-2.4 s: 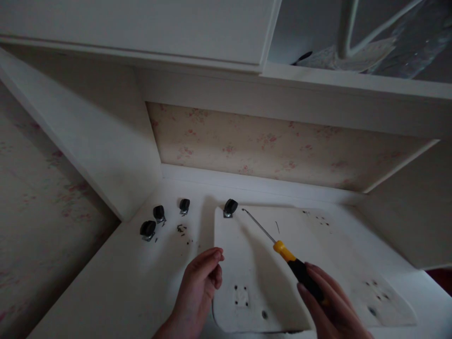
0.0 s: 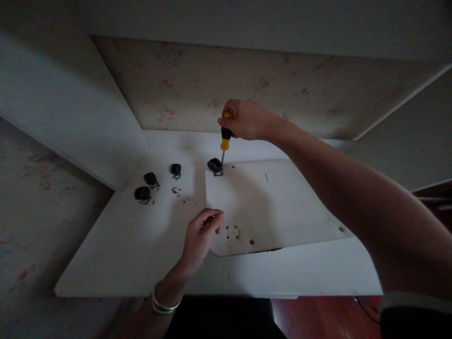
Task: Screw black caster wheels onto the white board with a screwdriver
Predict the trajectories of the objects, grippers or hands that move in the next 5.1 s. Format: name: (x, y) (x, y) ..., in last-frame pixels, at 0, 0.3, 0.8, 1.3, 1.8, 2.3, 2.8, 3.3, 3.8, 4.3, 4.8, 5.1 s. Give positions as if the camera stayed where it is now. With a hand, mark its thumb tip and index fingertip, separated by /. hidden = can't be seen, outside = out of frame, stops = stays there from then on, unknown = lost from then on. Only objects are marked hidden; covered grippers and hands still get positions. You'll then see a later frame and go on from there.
right hand: (220, 120)/(224, 120) (213, 114)/(216, 117) (219, 126)/(231, 122) unknown

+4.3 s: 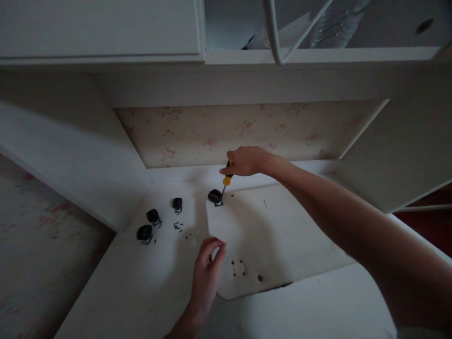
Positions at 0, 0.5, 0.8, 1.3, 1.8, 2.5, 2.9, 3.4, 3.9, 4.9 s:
yellow and black screwdriver: (227, 179) (226, 179) (226, 179) (227, 180) (231, 185) (228, 187) (230, 190) (224, 188) (219, 189) (220, 189)
right hand: (221, 173)/(229, 164) (221, 177)/(226, 163) (220, 175)/(229, 163) (225, 175)/(231, 166) (230, 174)/(238, 171) (227, 178)/(235, 174) (234, 183)/(239, 176) (219, 181)/(232, 170) (215, 187)/(223, 175) (215, 182)/(230, 172)

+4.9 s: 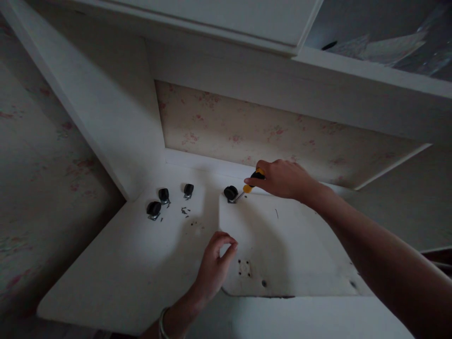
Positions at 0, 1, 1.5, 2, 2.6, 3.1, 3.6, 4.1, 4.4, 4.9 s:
yellow and black screwdriver: (249, 186) (239, 178) (235, 180) (238, 176) (232, 183) (228, 182) (230, 179) (231, 179) (229, 179) (233, 181)
right hand: (248, 178)/(261, 173) (241, 167)/(250, 166) (234, 170)/(243, 168) (238, 160)/(247, 162) (229, 170)/(239, 171) (219, 175)/(230, 169) (228, 172)/(235, 168) (230, 178)/(237, 167) (223, 172)/(236, 165) (226, 173)/(240, 166)

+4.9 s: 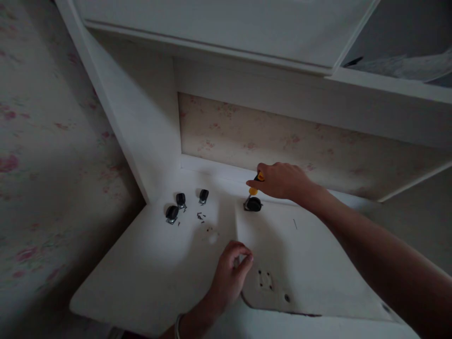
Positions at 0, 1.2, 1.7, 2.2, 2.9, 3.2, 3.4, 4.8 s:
yellow and black screwdriver: (254, 189) (311, 283) (291, 285) (277, 252) (334, 284) (331, 277) (328, 277) (326, 291)
white board: (304, 255) (304, 255) (304, 255) (303, 239) stops
black caster wheel: (172, 214) hidden (180, 206) (207, 216) (259, 235) stops
right hand: (248, 182)/(260, 174) (350, 297)/(338, 290) (324, 304)/(318, 297) (305, 270)/(300, 263) (371, 309)/(361, 302) (368, 302)/(359, 296) (364, 302)/(355, 295) (362, 308)/(362, 307)

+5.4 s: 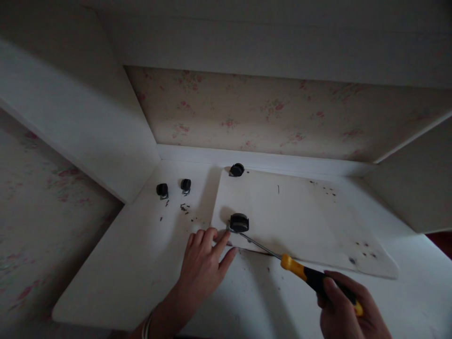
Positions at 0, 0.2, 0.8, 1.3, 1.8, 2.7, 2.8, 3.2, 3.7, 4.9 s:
yellow and black screwdriver: (294, 266) (293, 265) (291, 264) (290, 262) (291, 260) (295, 260) (295, 259) (288, 255) (283, 243) (261, 220)
left hand: (233, 250)/(230, 234) (233, 250)/(231, 235) (230, 242)/(229, 231) (230, 240)/(231, 230) (231, 240)/(232, 231) (231, 239)/(232, 230) (231, 239)/(233, 229) (226, 235)/(230, 228) (223, 229)/(230, 223) (222, 227)/(230, 223)
right hand: (324, 275)/(328, 276) (324, 274)/(327, 275) (323, 275)/(323, 273) (321, 272)/(321, 270) (322, 269)/(322, 269) (328, 267)/(331, 269) (328, 266)/(330, 269) (317, 257)/(319, 259) (309, 238)/(307, 242) (268, 203)/(274, 212)

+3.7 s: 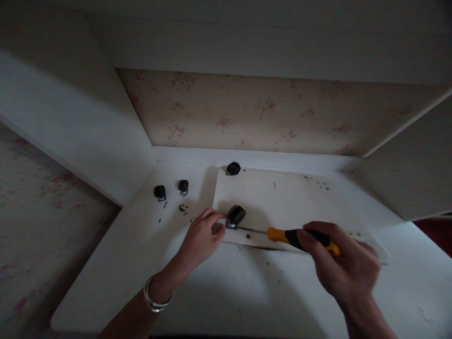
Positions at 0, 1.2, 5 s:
yellow and black screwdriver: (280, 235) (257, 215) (264, 267)
left hand: (221, 226)/(228, 221) (221, 225)/(229, 220) (180, 224)/(181, 223)
right hand: (303, 228)/(302, 232) (264, 198)/(270, 206) (293, 259)/(288, 265)

